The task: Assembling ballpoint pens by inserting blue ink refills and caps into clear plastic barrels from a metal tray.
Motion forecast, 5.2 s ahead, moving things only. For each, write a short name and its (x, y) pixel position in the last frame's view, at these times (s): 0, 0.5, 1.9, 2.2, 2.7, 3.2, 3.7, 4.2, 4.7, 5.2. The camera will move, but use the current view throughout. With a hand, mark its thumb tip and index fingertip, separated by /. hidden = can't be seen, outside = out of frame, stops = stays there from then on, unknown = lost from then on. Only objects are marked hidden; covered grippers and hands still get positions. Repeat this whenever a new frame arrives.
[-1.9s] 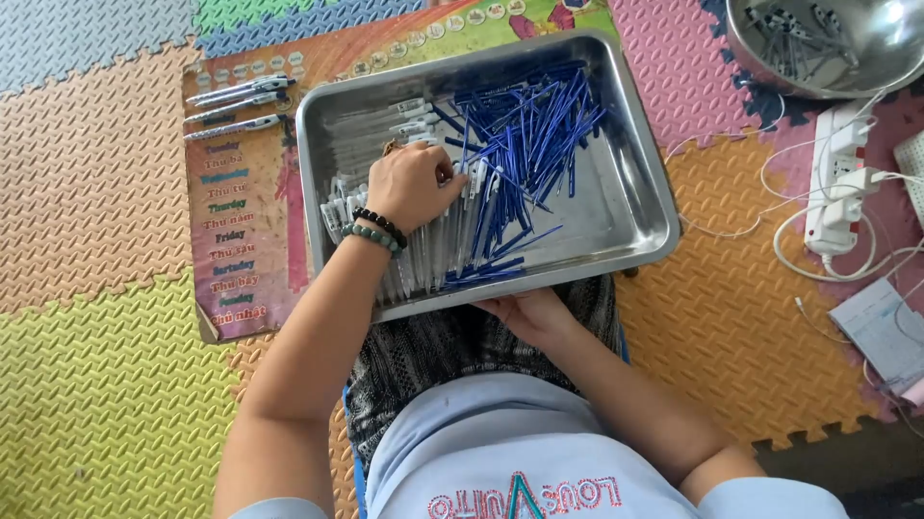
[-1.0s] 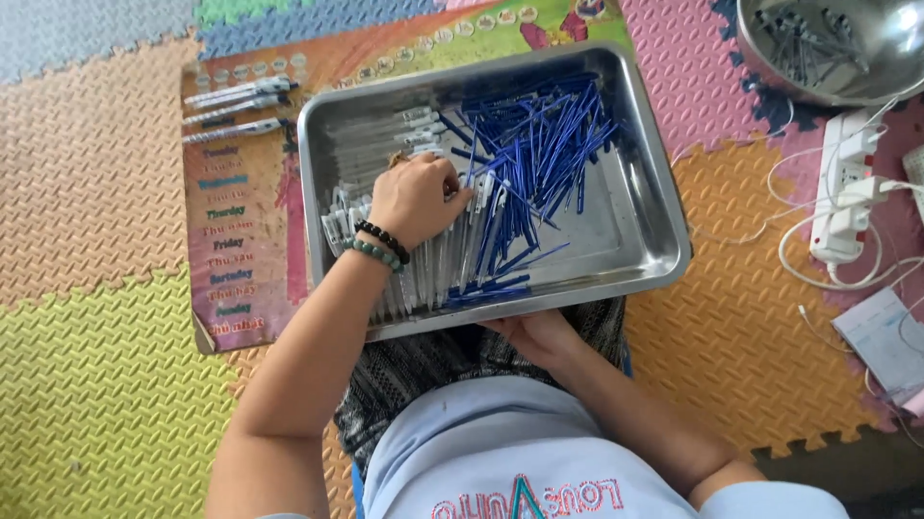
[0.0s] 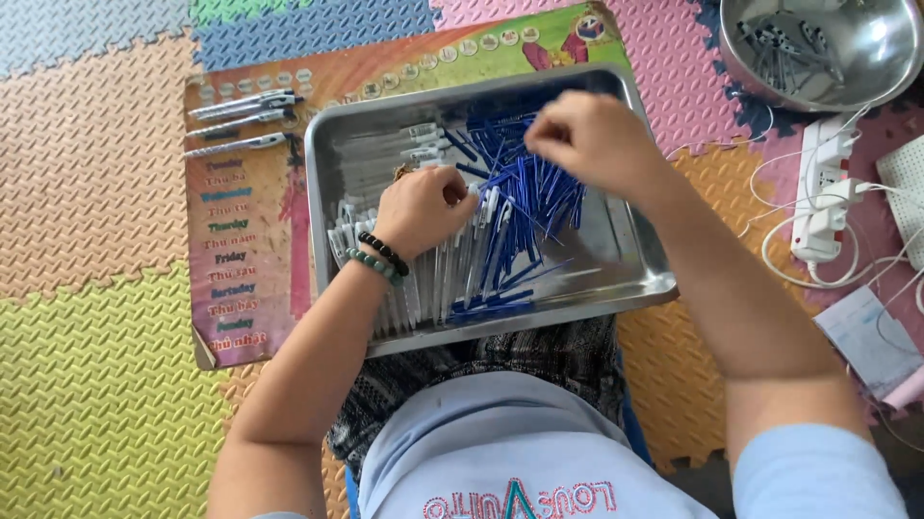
clear pen barrel with white clip: hidden (453, 157) (467, 178) (465, 178) (459, 177) (455, 179) (454, 177) (479, 198) stops
thin blue ink refill: hidden hidden hidden hidden hidden (495, 130) (504, 68) (502, 89) (494, 94) (479, 139)
left hand: (475, 195)/(461, 203) (459, 136)/(456, 143) (473, 179)/(472, 143) (473, 181)/(471, 144) (466, 175)/(459, 125) (463, 178)/(459, 140) (461, 180)/(457, 139) (484, 206)/(487, 165) (484, 208)/(483, 163) (482, 199)/(483, 160)
right hand: (534, 146)/(530, 145) (506, 150)/(501, 151) (465, 117)/(466, 109) (468, 124)/(470, 117) (509, 164)/(517, 159) (496, 118)/(475, 117) (487, 91)/(484, 62) (499, 79)/(520, 27) (483, 111)/(493, 28) (472, 129)/(466, 107)

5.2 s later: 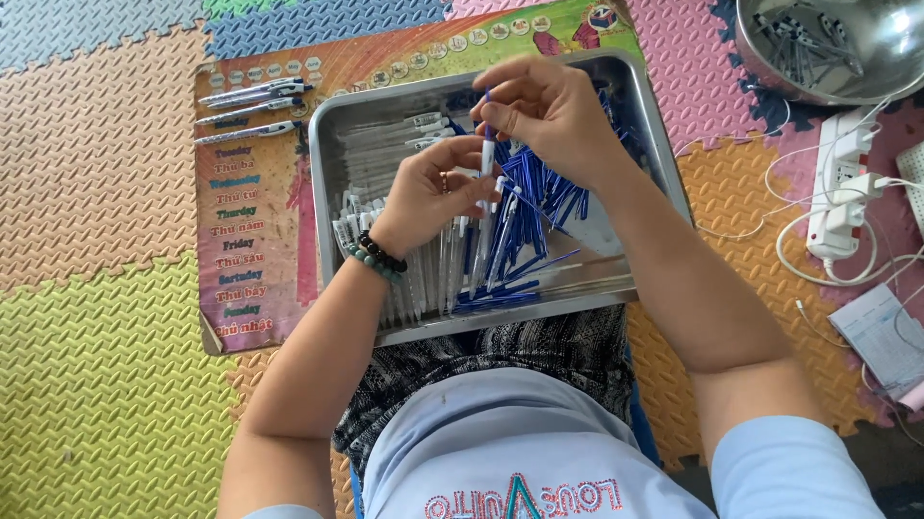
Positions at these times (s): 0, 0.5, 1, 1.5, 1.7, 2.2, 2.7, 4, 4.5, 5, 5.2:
clear pen barrel with white clip: (485, 179) (482, 178) (466, 165) (458, 161) (456, 158) (471, 172) (477, 177) (473, 171) stops
short blue pen plunger cap: hidden hidden hidden (492, 105) (496, 102) (498, 99) (491, 111) (487, 120) stops
left hand: (491, 185)/(492, 145) (487, 185)/(489, 144) (472, 165)/(463, 109) (465, 158)/(459, 116) (463, 155)/(456, 112) (478, 174)/(477, 129) (485, 181)/(483, 137) (477, 174)/(482, 132) stops
right hand: (482, 111)/(475, 88) (481, 112)/(476, 103) (502, 120)/(505, 115) (494, 122)/(499, 118) (499, 106)/(485, 101) (497, 88)/(488, 84) (482, 105)/(486, 82) (484, 105)/(482, 95) (484, 108)/(475, 103) (483, 111)/(478, 107) (483, 115)/(479, 110)

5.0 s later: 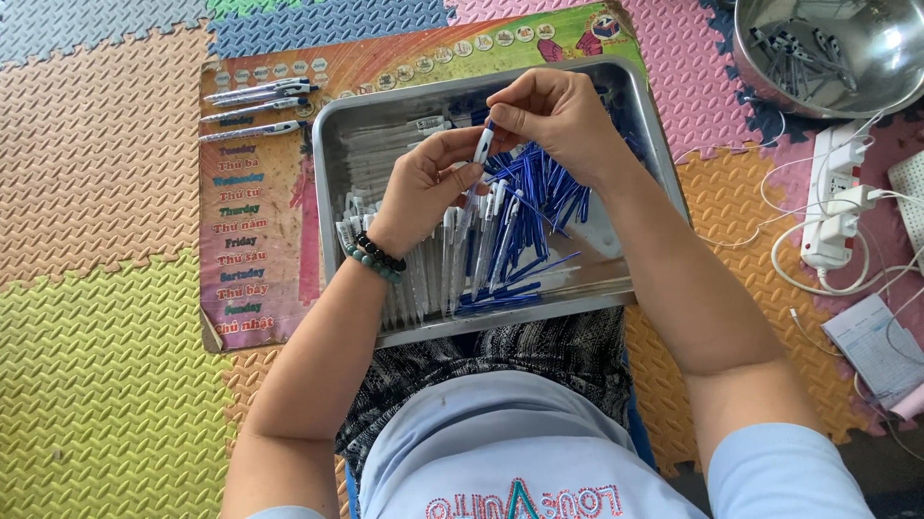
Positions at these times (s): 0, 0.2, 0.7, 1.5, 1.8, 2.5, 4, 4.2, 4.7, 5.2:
short blue pen plunger cap: (491, 124) (491, 125) (490, 124) (502, 108) (503, 106) (512, 93) (512, 98) stops
right hand: (491, 112)/(486, 108) (491, 116)/(487, 111) (492, 116)/(484, 114) (501, 98)/(497, 101) (503, 97)/(499, 97) (514, 82)/(505, 85) (513, 78)/(520, 77) (512, 81)/(514, 79) (509, 90)/(504, 84) (506, 96)/(501, 93)

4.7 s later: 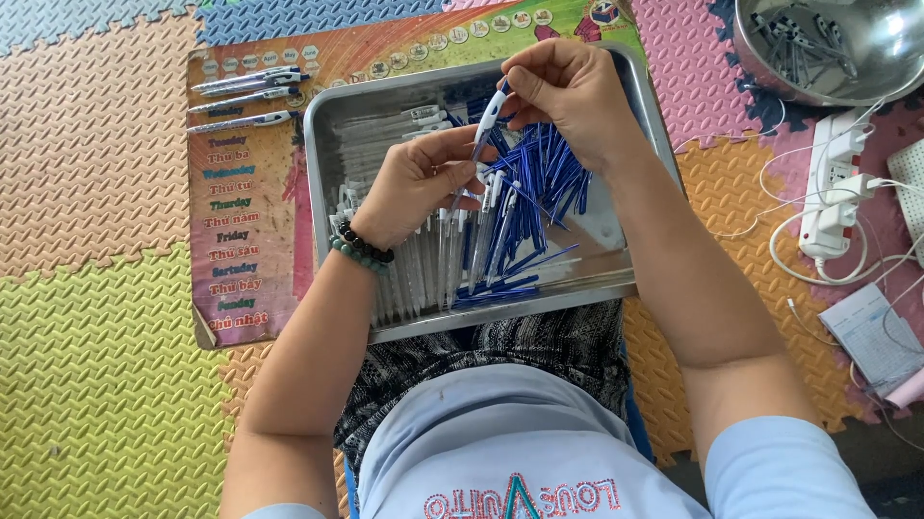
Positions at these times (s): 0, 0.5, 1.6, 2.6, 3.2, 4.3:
clear pen barrel with white clip: (479, 143) (480, 143) (481, 156) (480, 157) (253, 97) (241, 140)
short blue pen plunger cap: (505, 88) (502, 88) (509, 98) (508, 101) (288, 71) (292, 123)
left hand: (472, 170)/(483, 132) (471, 169)/(484, 133) (475, 177)/(492, 141) (475, 178)/(489, 142) (228, 124)/(262, 80) (403, 149)/(423, 157)
right hand: (506, 77)/(500, 71) (503, 83)/(497, 80) (511, 97)/(498, 97) (509, 99)/(499, 99) (523, 92)/(517, 84) (496, 139)/(499, 129)

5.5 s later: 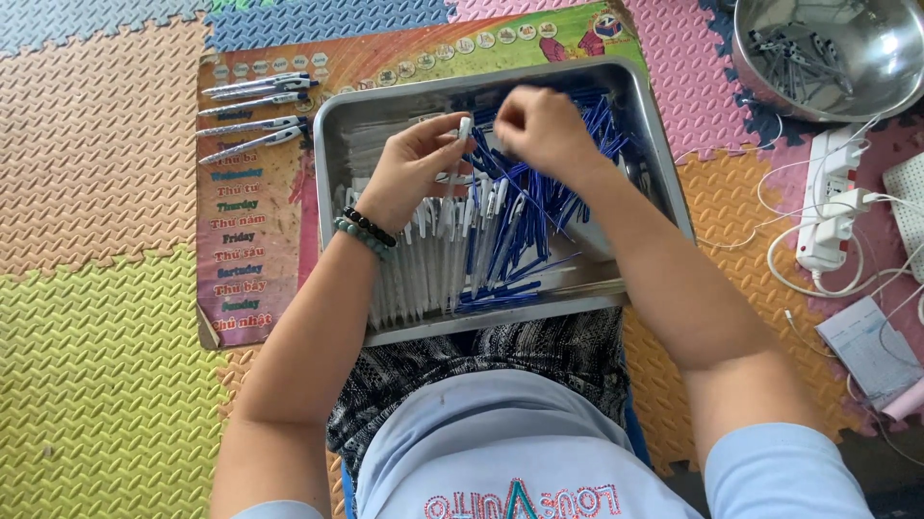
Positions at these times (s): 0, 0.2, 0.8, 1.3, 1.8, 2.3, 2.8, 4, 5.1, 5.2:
clear pen barrel with white clip: (458, 159) (464, 156) (468, 158) (467, 157) (456, 149) (463, 145) (472, 169) (476, 180) (470, 166) (471, 167)
thin blue ink refill: hidden hidden hidden hidden hidden (536, 112) (526, 73) (523, 94) (485, 117) (484, 118)
left hand: (464, 144)/(467, 117) (468, 145)/(474, 122) (473, 149)/(480, 122) (473, 152)/(479, 125) (459, 135)/(462, 95) (461, 142)/(470, 108) (476, 163)/(490, 132) (481, 174)/(497, 148) (472, 158)/(484, 126) (472, 158)/(485, 127)
right hand: (501, 132)/(498, 130) (497, 81)/(498, 82) (478, 102)/(481, 103) (474, 110)/(477, 116) (503, 183)/(523, 177) (543, 80)/(535, 93) (568, 15)/(562, 11) (550, 34)/(549, 36) (489, 105)/(478, 106) (487, 107)/(474, 108)

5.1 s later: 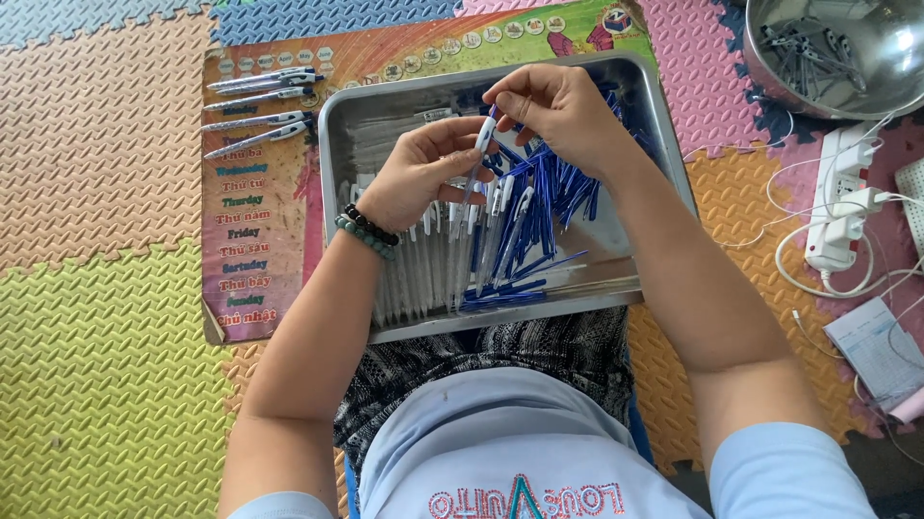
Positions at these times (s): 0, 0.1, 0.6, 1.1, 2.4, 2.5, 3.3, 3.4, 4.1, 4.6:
clear pen barrel with white clip: (476, 163) (477, 163) (448, 134) (444, 138) (455, 147) (453, 146) (473, 159) stops
thin blue ink refill: (492, 112) (491, 114) (450, 151) (447, 154) (456, 162) (456, 162) hidden hidden hidden hidden
short blue pen plunger cap: hidden hidden hidden hidden hidden (499, 103) (508, 81) (507, 79) (500, 95) (498, 95)
left hand: (478, 154)/(491, 122) (479, 154)/(492, 123) (446, 124)/(444, 69) (441, 122)/(446, 82) (454, 131)/(458, 94) (452, 132)/(456, 95) (474, 150)/(484, 119) (479, 155)/(488, 120) stops
right hand: (496, 101)/(485, 101) (494, 103)/(481, 103) (508, 112)/(498, 104) (538, 121)/(532, 118) (496, 124)/(496, 115) (493, 114)/(492, 106) (506, 69)/(512, 44) (508, 66)/(519, 45) (500, 88)/(506, 70) (498, 91)/(502, 73)

